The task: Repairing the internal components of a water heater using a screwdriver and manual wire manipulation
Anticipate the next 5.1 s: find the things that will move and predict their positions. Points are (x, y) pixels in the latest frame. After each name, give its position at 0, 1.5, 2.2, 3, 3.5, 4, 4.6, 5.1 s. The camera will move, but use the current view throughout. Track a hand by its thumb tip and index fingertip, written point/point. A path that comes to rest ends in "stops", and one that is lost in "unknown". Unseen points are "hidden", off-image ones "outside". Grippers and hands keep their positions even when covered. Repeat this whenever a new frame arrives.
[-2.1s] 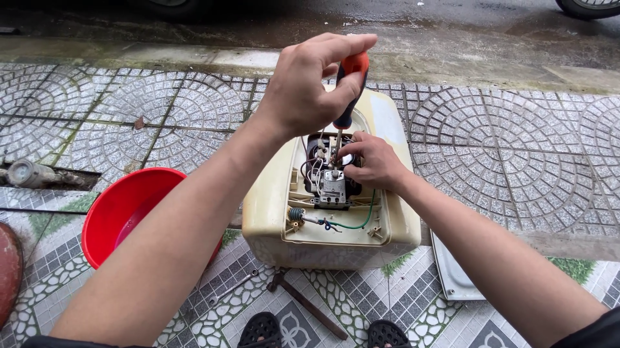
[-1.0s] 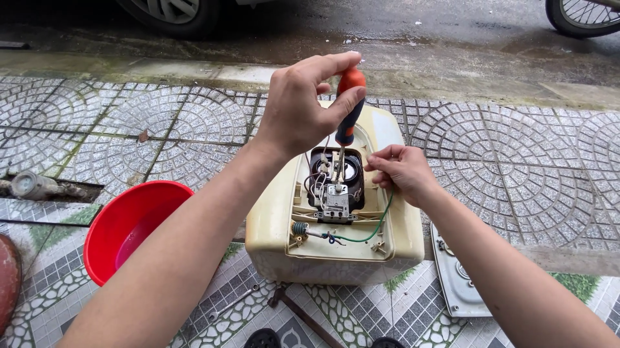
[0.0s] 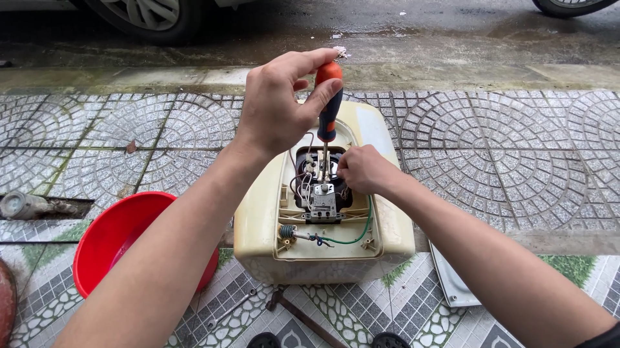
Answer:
left hand: (337, 83)/(338, 53) (329, 85)/(343, 61) (341, 80)/(347, 64) (349, 79)/(343, 55) (334, 84)/(335, 51) (335, 91)/(340, 60) (334, 92)/(341, 64) (357, 91)/(343, 64)

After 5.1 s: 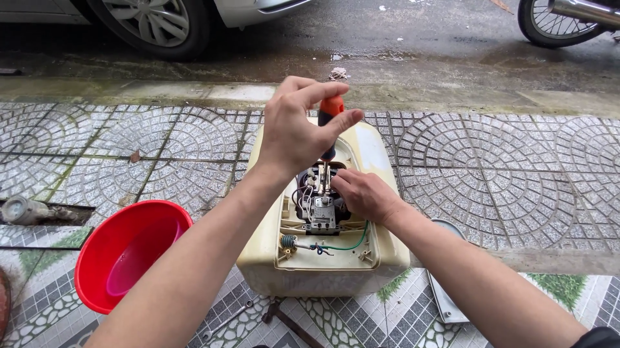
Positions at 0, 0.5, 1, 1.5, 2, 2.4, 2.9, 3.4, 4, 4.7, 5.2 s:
left hand: (358, 113)/(346, 89) (349, 103)/(354, 84) (346, 112)/(359, 90) (348, 103)/(347, 86) (347, 110)/(353, 84) (340, 105)/(349, 82) (343, 100)/(345, 82) (332, 104)/(332, 81) (343, 107)/(347, 82) (347, 108)/(349, 89) (342, 104)/(340, 78)
right hand: (337, 187)/(342, 189) (338, 187)/(341, 190) (336, 188)/(339, 190) (336, 195)/(339, 197) (339, 197)/(338, 198) (338, 194)/(337, 196) (333, 192)/(328, 197) (335, 194)/(333, 189) (334, 196)/(336, 182) stops

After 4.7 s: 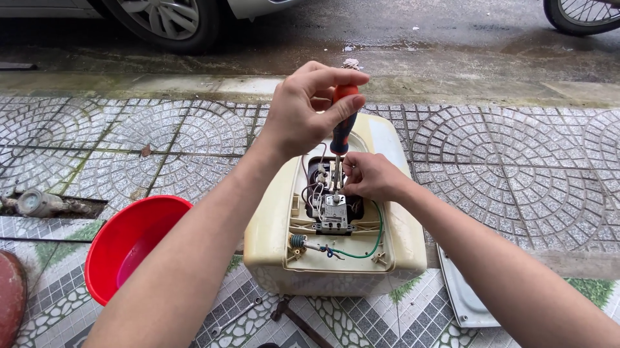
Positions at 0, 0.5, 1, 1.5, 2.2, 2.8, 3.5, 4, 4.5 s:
orange and navy screwdriver: (340, 140) (338, 138) (335, 141) (326, 138) (323, 139) (324, 138) (326, 136) (334, 137) (333, 136)
green ground wire: (381, 221) (380, 221) (380, 221) (380, 220) (379, 215) (373, 210) (371, 210) (366, 207) (366, 206)
left hand: (362, 100)/(365, 80) (357, 96)/(356, 68) (351, 103)/(353, 79) (333, 92)/(340, 73) (331, 94)/(339, 75) (330, 93)/(339, 75) (343, 82)/(342, 75) (354, 90)/(357, 75) (353, 87)/(356, 74)
right hand: (343, 194)/(353, 178) (343, 192)/(349, 179) (343, 194)/(345, 177) (344, 192)/(353, 186) (349, 186)/(350, 183) (341, 176)/(341, 174) (339, 179)/(338, 174) (335, 178)/(344, 170) (338, 174)/(337, 173)

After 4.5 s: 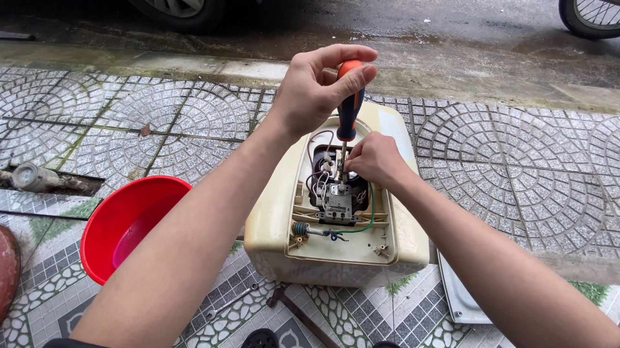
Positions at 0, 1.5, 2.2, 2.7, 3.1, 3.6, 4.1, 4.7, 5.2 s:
orange and navy screwdriver: (347, 125) (341, 122) (350, 131) (353, 130) (354, 134) (352, 131) (353, 131) (360, 129) (361, 130)
left hand: (373, 73)/(376, 60) (356, 79)/(358, 54) (380, 96)/(374, 62) (371, 82)/(375, 56) (387, 94)/(379, 63) (379, 91)/(381, 56) (392, 88)/(390, 55) (415, 87)/(392, 51) (401, 85)/(398, 67)
right hand: (345, 165)/(344, 164) (368, 189)/(345, 165) (367, 189)/(345, 165) (372, 186)/(346, 165) (372, 187)/(346, 164) (348, 163)/(341, 127) (344, 125)/(365, 96) (360, 132)/(361, 124) (362, 141)/(362, 123)

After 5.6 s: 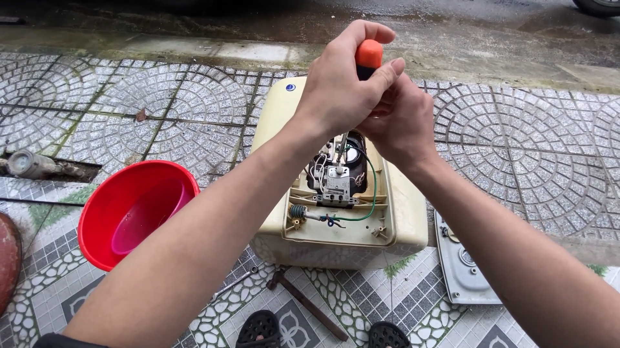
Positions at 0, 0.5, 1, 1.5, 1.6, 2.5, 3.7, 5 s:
orange and navy screwdriver: (356, 108) (356, 107) (349, 104) (351, 107) (346, 105) (328, 48) (275, 122) (299, 161)
small black cable clamp: (445, 231) (445, 231) (445, 231) (445, 231) (445, 231) (445, 231) hidden (340, 165)
left hand: (401, 65)/(391, 41) (396, 70)/(391, 47) (387, 67)/(369, 26) (382, 81)/(385, 44) (376, 74)/(376, 39) outside (243, 89)/(248, 97) (334, 171)/(334, 155)
right hand: (348, 109)/(371, 87) (347, 112)/(366, 94) (356, 144)/(358, 130) (361, 150)/(367, 152) (361, 150)/(367, 153) (478, 160)/(481, 162) (452, 192)/(458, 188) (356, 167)/(353, 145)

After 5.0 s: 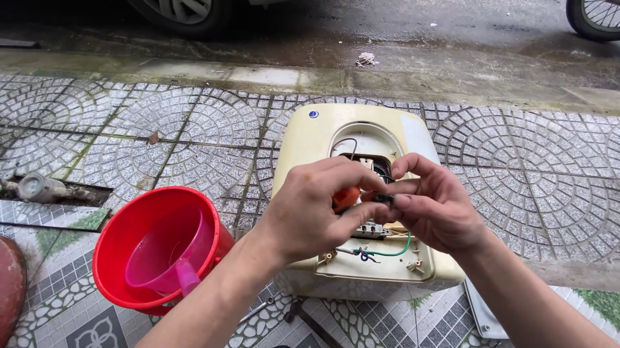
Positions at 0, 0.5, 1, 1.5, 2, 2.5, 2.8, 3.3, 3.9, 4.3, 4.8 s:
orange and navy screwdriver: (345, 197) (320, 180) (324, 184) (330, 187) (325, 160) (345, 159) (378, 150) (408, 160) (397, 165) (404, 161) (403, 162)
small black cable clamp: (384, 199) (369, 171) (381, 180) (361, 216) (340, 244) stops
left hand: (382, 208)/(384, 191) (371, 181)/(358, 167) (366, 184)/(362, 177) (360, 194)/(361, 184) (365, 162)/(366, 155) (411, 152)/(402, 146) (444, 135)/(431, 137) (475, 144)/(454, 145) (455, 150)/(436, 154) (450, 145)/(431, 149) (452, 160)/(433, 150)
right hand: (401, 201)/(396, 179) (387, 170)/(390, 141) (398, 181)/(384, 157) (367, 225)/(367, 210) (341, 250)/(333, 235) (339, 254)/(336, 247) (337, 252)/(340, 246) (334, 259)/(343, 238) (336, 259)/(344, 237) (335, 259)/(342, 240) (333, 257)/(339, 244)

